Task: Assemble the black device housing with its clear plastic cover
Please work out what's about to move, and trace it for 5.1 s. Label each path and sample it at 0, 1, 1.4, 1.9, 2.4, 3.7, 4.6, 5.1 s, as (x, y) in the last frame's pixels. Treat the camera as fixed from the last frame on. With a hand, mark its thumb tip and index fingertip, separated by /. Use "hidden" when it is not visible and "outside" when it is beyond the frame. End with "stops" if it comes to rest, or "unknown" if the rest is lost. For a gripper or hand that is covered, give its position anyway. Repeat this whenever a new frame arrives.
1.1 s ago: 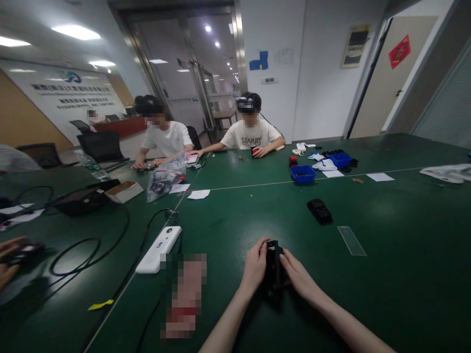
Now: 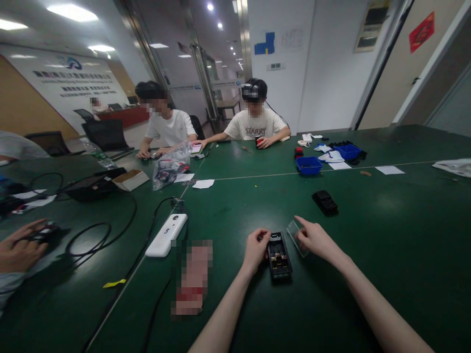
black device housing with copper-colored parts: (279, 257) (278, 258) (278, 258) (278, 256) (277, 256) (315, 227) (363, 233) (363, 233)
clear plastic cover: (298, 237) (277, 247) (277, 248) (277, 250) (277, 252) hidden hidden hidden
right hand: (298, 232)/(292, 217) (278, 247)/(280, 228) (278, 248)/(279, 230) (280, 249)/(275, 231) (280, 248)/(274, 231) (311, 233)/(303, 215) (321, 204)/(329, 191) (321, 204)/(327, 191)

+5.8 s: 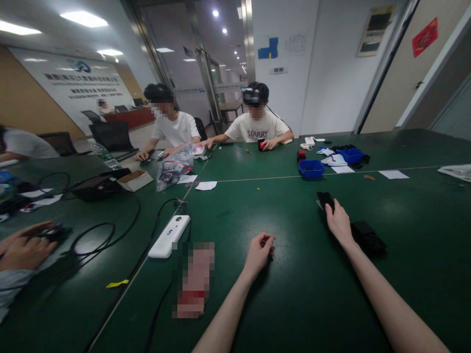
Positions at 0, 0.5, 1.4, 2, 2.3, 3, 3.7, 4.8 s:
black device housing with yellow parts: (326, 204) (277, 239) (275, 261) (274, 258) (275, 259) (276, 258) (275, 258) (274, 254)
clear plastic cover: (321, 206) (321, 206) (315, 212) (289, 236) (279, 240) (275, 248) stops
left hand: (275, 238)/(275, 241) (264, 229)/(266, 227) (267, 238)/(270, 240) (266, 235)/(269, 239) (267, 235)/(269, 238) (269, 236)/(269, 239) (268, 235)/(269, 238) (270, 239)/(267, 234)
right hand: (327, 203)/(331, 199) (285, 231)/(276, 236) (312, 219)/(313, 212) (292, 234)/(286, 220) (278, 238)/(278, 220) (272, 251)/(274, 230) (275, 252)/(270, 233) (275, 247)/(273, 235)

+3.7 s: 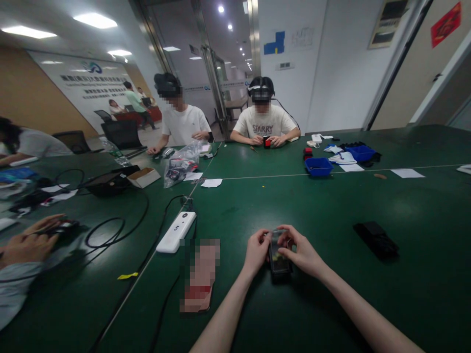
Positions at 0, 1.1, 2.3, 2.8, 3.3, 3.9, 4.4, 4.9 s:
black device housing with copper-colored parts: (376, 239) (376, 239) (376, 239) (370, 235) (341, 223) (280, 256) stops
black device housing with yellow parts: (280, 257) (279, 253) (336, 203) stops
clear plastic cover: hidden hidden hidden hidden hidden (371, 239) (339, 239) (309, 238)
right hand: (280, 250)/(275, 231) (280, 245)/(278, 233) (329, 210)/(327, 203) (364, 233)/(371, 220) (339, 224)/(343, 210) (287, 246)/(280, 235) (344, 222)/(349, 216) (304, 238)/(305, 229)

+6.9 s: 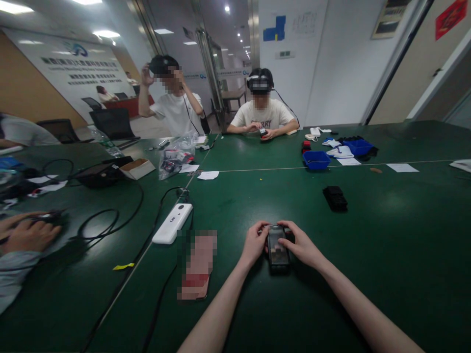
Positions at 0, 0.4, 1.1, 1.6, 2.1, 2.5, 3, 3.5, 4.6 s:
black device housing with copper-colored parts: (277, 249) (278, 249) (277, 242) (296, 227) (363, 229) (362, 226) (373, 233) stops
black device housing with yellow parts: (335, 198) (335, 198) (335, 198) (335, 198) (335, 198) (335, 198) (331, 195) (329, 195) (285, 232)
clear plastic cover: (277, 245) (278, 246) (277, 240) (295, 227) hidden hidden hidden hidden hidden
right hand: (281, 239)/(276, 225) (280, 240)/(277, 222) (278, 237)/(276, 220) (296, 228)/(294, 209) (363, 237)/(353, 219) (355, 232)/(351, 219) (327, 199)/(336, 186) (328, 199)/(336, 187) (285, 231)/(282, 218)

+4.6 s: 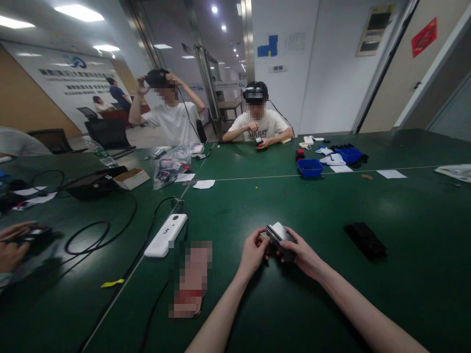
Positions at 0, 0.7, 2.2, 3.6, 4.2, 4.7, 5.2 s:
black device housing with yellow parts: (280, 241) (326, 202) (274, 258) stops
clear plastic cover: (278, 234) (325, 203) (336, 209) (298, 247) (273, 248) (274, 250) (275, 252)
right hand: (281, 240)/(278, 227) (317, 205)/(320, 199) (313, 214)/(321, 203) (293, 236)/(287, 226) (270, 245)/(270, 229) (272, 246)/(269, 232) (275, 246)/(270, 232)

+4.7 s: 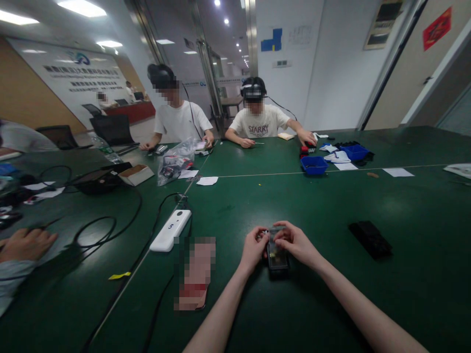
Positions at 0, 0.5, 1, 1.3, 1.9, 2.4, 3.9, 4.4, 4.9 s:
black device housing with copper-colored parts: (370, 239) (370, 239) (370, 239) (370, 239) (370, 239) (370, 239) (366, 227) (286, 238) (278, 253)
black device housing with yellow parts: (277, 253) (278, 253) (278, 255) (278, 250) (296, 216) (327, 204) (337, 205) stops
clear plastic cover: (277, 247) (278, 249) (278, 252) (278, 247) (294, 216) hidden hidden hidden hidden
left hand: (271, 234)/(269, 233) (270, 233)/(269, 232) (273, 235)/(270, 234) (272, 235)/(267, 232) (268, 230)/(263, 224) (271, 233)/(269, 233) (272, 233)/(270, 236) (270, 230)/(272, 228) (271, 233)/(272, 232)
right hand: (275, 243)/(272, 228) (278, 243)/(273, 229) (278, 245)/(272, 230) (276, 239)/(273, 230) (298, 220)/(295, 205) (330, 211)/(323, 203) (361, 226)/(371, 215) (291, 227)/(284, 229) (302, 229)/(297, 227)

